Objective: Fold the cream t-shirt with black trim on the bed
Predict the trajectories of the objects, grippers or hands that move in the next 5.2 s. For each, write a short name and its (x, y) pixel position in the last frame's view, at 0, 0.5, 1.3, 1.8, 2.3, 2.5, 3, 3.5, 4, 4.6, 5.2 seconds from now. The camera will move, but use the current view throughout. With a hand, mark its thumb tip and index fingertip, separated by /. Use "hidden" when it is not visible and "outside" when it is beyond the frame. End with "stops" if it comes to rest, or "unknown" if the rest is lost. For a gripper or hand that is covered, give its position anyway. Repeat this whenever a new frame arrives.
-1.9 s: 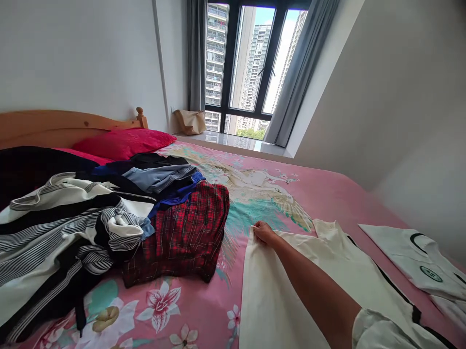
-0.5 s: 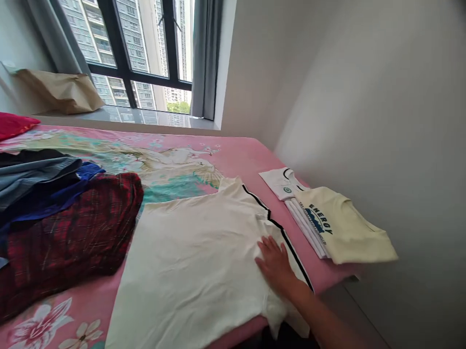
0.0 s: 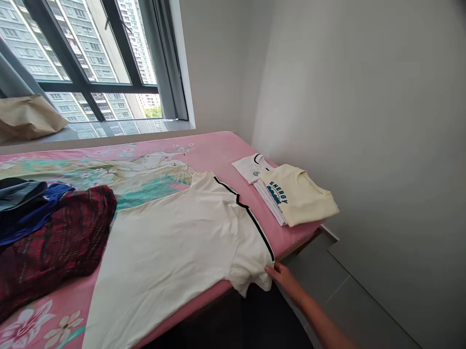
cream t-shirt with black trim: (182, 247) (183, 248) (183, 246) (185, 249) (182, 250) (182, 252) (179, 256) (180, 250) (184, 239) (187, 232) (182, 225)
right hand: (267, 265)/(265, 264) (279, 272)/(270, 271) (255, 218)/(257, 219) (252, 214)/(256, 211) (227, 281)/(223, 265) (232, 291)/(216, 284) (238, 299)/(230, 298) (229, 260)/(228, 241) (205, 252)/(198, 237) (214, 231)/(209, 215) (214, 228)/(209, 213)

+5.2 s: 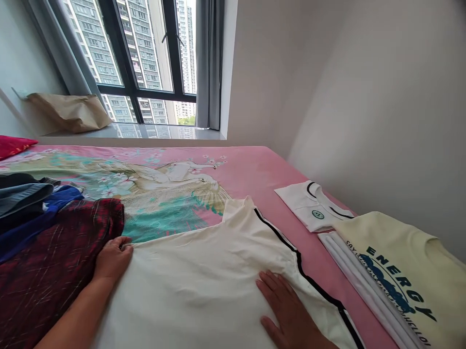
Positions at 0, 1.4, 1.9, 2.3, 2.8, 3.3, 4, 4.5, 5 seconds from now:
cream t-shirt with black trim: (211, 296) (202, 279) (204, 283) (205, 284) (203, 282) (202, 282) (207, 279) stops
left hand: (128, 244)/(130, 240) (242, 244)/(235, 228) unknown
right hand: (267, 317)/(258, 282) (225, 192)/(223, 192) (247, 197)/(247, 197) (247, 196)/(247, 199) (244, 196)/(243, 193) (223, 204)/(222, 198) (258, 209)/(261, 214) (266, 216)/(269, 222) (270, 221)/(274, 227)

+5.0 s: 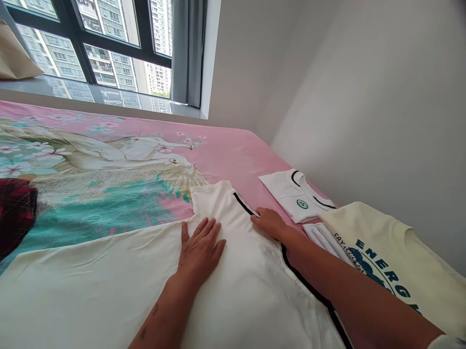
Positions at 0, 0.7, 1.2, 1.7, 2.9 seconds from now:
cream t-shirt with black trim: (171, 296) (191, 313) (238, 311) (247, 312) outside
left hand: (222, 239)/(222, 226) (225, 236)/(224, 222) (271, 228)/(283, 219) (280, 221)/(279, 223) outside
right hand: (253, 213)/(257, 220) (358, 320)/(343, 302) (362, 322)/(351, 336) (363, 321)/(355, 340) (265, 313)/(261, 275)

